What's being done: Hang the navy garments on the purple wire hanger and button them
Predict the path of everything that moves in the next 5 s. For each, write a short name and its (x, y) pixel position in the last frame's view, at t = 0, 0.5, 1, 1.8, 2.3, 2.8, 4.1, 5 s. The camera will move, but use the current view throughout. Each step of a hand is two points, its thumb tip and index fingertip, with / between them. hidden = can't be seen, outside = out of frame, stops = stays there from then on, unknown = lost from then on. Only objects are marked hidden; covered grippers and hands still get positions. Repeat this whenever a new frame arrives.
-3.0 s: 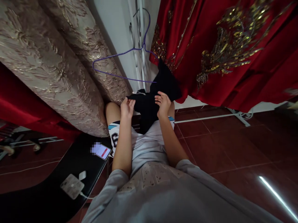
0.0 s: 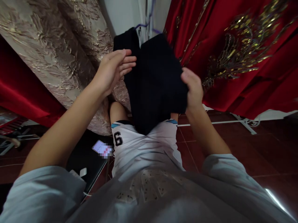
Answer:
navy garment: (151, 81) (118, 111) (149, 81) (149, 90) (149, 90) (150, 90) (143, 88) (148, 87)
purple wire hanger: (148, 28) (114, 86) (141, 38) (144, 54) stops
left hand: (123, 49)/(133, 53) (117, 89)/(119, 91) (140, 93)/(140, 86) (148, 105)/(135, 96) (148, 106)/(134, 95) (148, 105)/(135, 95) (149, 109)/(147, 110) (98, 69)/(102, 70)
right hand: (180, 74)/(176, 75) (151, 94)/(151, 90) (200, 39)/(194, 55) (144, 115)/(147, 113) (147, 112)/(148, 112) (148, 110)/(149, 113) (147, 81)/(147, 88) (136, 94)/(140, 100)

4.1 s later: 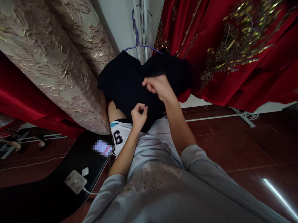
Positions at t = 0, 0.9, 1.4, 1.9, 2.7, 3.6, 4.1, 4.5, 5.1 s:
navy garment: (140, 85) (146, 84) (147, 90) (146, 115) (141, 102) (153, 84) (145, 87) (137, 97) (133, 87)
purple wire hanger: (139, 47) (139, 47) (139, 47) (139, 47) (139, 47) (138, 43) (136, 44) (104, 55) (151, 47)
left hand: (147, 107)/(146, 108) (93, 68)/(96, 69) (100, 89)/(103, 87) (135, 90)/(136, 96) unknown
right hand: (144, 78)/(144, 85) (133, 92)/(137, 98) (149, 95)/(148, 100) (137, 108)/(138, 99) (158, 79)/(160, 79) unknown

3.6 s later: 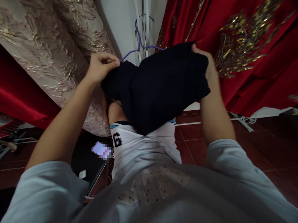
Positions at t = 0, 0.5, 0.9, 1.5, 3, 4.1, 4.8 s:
navy garment: (154, 87) (146, 90) (137, 99) (133, 89) (143, 88) (149, 103) (152, 104)
purple wire hanger: (141, 49) (139, 49) (108, 59) (152, 53) (145, 60) stops
left hand: (121, 65)/(117, 61) (120, 66)/(113, 69) (114, 65)/(111, 63) unknown

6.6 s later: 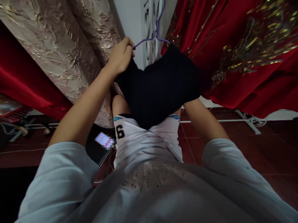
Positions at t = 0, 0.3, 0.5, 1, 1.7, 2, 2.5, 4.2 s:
navy garment: (156, 87) (153, 85) (159, 82) (128, 111) (151, 83) (154, 84) (154, 84) (152, 110)
purple wire hanger: (155, 38) (158, 40) (158, 33) (128, 73) (152, 36) (151, 39) stops
left hand: (127, 50)/(134, 49) (123, 55)/(124, 44) (134, 41)/(131, 30) (136, 80)/(138, 81) (140, 92)/(140, 89) (147, 96)/(144, 97) (150, 104)/(143, 95) (139, 86)/(139, 89)

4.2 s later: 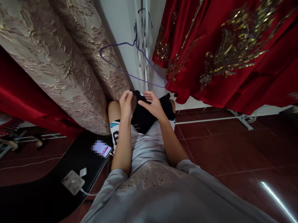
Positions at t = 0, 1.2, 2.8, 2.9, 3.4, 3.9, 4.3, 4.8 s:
navy garment: (147, 115) (146, 93) (135, 92) (138, 83) (141, 86) (141, 89) (144, 87) (140, 88)
purple wire hanger: (133, 55) (139, 50) (148, 55) (157, 43) (147, 37) (149, 51) stops
left hand: (132, 92)/(133, 95) (117, 72)/(119, 61) (117, 70)/(122, 72) (108, 72)/(120, 81) (124, 87)/(118, 80) (123, 98)/(121, 95) (146, 112)/(145, 109) (150, 102)/(149, 101)
right hand: (140, 102)/(143, 97) (179, 66)/(177, 66) (160, 81)/(169, 65) (165, 77)/(177, 60) (167, 73)/(173, 50) (145, 102)/(146, 100) (145, 107)/(149, 115) (152, 59)/(152, 68)

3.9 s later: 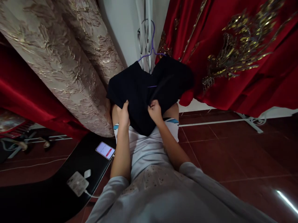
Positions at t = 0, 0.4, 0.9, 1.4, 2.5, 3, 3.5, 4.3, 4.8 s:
navy garment: (144, 92) (147, 90) (143, 90) (147, 91) (149, 107) (148, 102) (144, 103) (147, 97) (150, 92)
purple wire hanger: (152, 53) (152, 53) (152, 53) (152, 53) (152, 53) (152, 53) (155, 62) (142, 58) (149, 55)
left hand: (127, 100)/(125, 97) (149, 114)/(148, 111) (153, 104)/(153, 104) (111, 70)/(111, 71) (132, 107)/(130, 106) (117, 79)/(118, 78) (113, 88)/(114, 87) (123, 70)/(123, 67) (128, 66)/(124, 62)
right hand: (148, 104)/(149, 102) (148, 109)/(152, 117) (155, 62)/(155, 71) (144, 95)/(143, 101) (156, 77)/(155, 77) (166, 80)/(168, 85) (162, 82)/(167, 87) (182, 78)/(182, 77) (182, 65)/(172, 75)

